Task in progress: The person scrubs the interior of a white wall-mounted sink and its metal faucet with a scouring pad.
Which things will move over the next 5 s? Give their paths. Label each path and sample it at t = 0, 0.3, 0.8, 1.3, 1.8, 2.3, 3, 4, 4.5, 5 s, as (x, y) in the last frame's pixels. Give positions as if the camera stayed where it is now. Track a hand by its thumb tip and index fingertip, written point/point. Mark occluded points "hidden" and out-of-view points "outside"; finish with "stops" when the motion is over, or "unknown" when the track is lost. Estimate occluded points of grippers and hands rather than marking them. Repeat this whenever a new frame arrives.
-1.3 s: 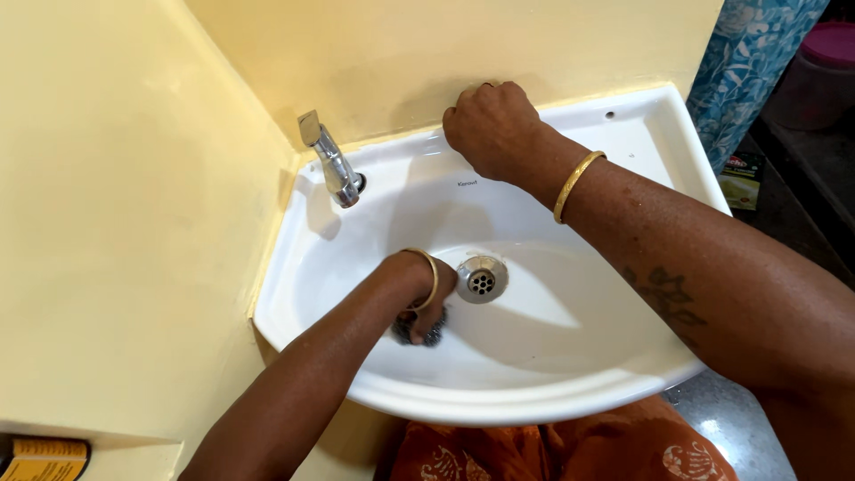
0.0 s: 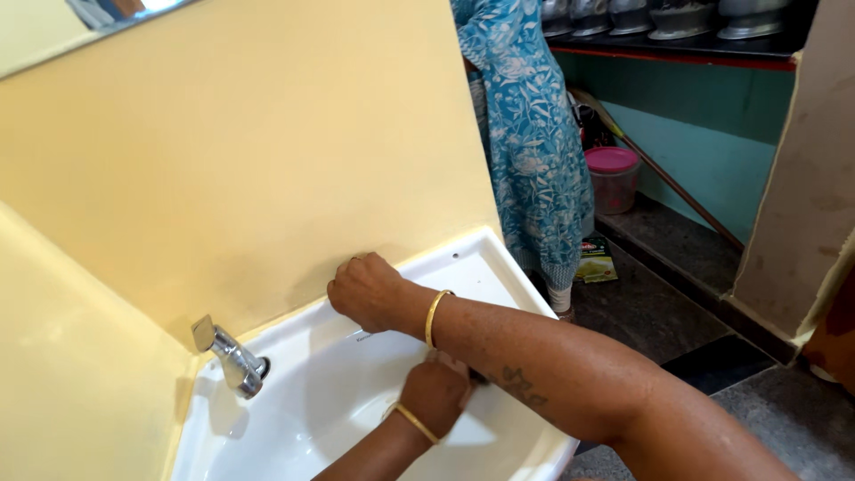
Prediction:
steel wool scouring pad: (477, 377) hidden hidden hidden hidden hidden hidden (494, 429) (497, 432) (501, 435)
left hand: (471, 385)/(460, 376) (452, 363)/(445, 359) (510, 412)/(513, 377) (497, 380)/(484, 338) (497, 422)/(477, 356) (502, 422)/(484, 355) (506, 406)/(495, 360) (490, 416)/(488, 374) (492, 404)/(473, 350) (497, 438)/(492, 383)
right hand: (364, 305)/(359, 296) (361, 300)/(360, 295) (360, 303)/(358, 301) (363, 309)/(354, 304) (370, 322)/(358, 311) stops

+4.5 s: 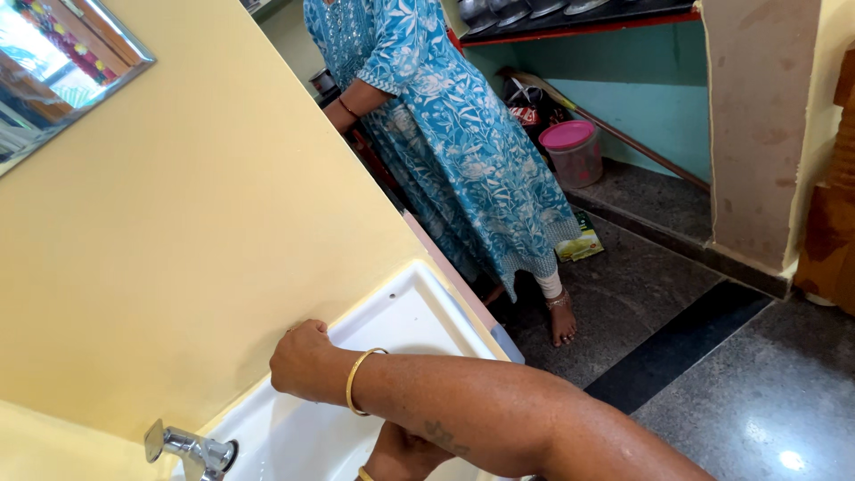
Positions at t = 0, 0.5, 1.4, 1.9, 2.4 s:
steel wool scouring pad: (465, 471) (468, 474) (466, 457) (466, 456) (450, 434)
left hand: (458, 441)/(437, 386) (461, 480)/(455, 419) (468, 478)/(459, 440) (461, 480)/(460, 436) (459, 437)/(456, 416)
right hand: (329, 384)/(314, 375) (325, 380)/(313, 371) (329, 370)/(318, 362) stops

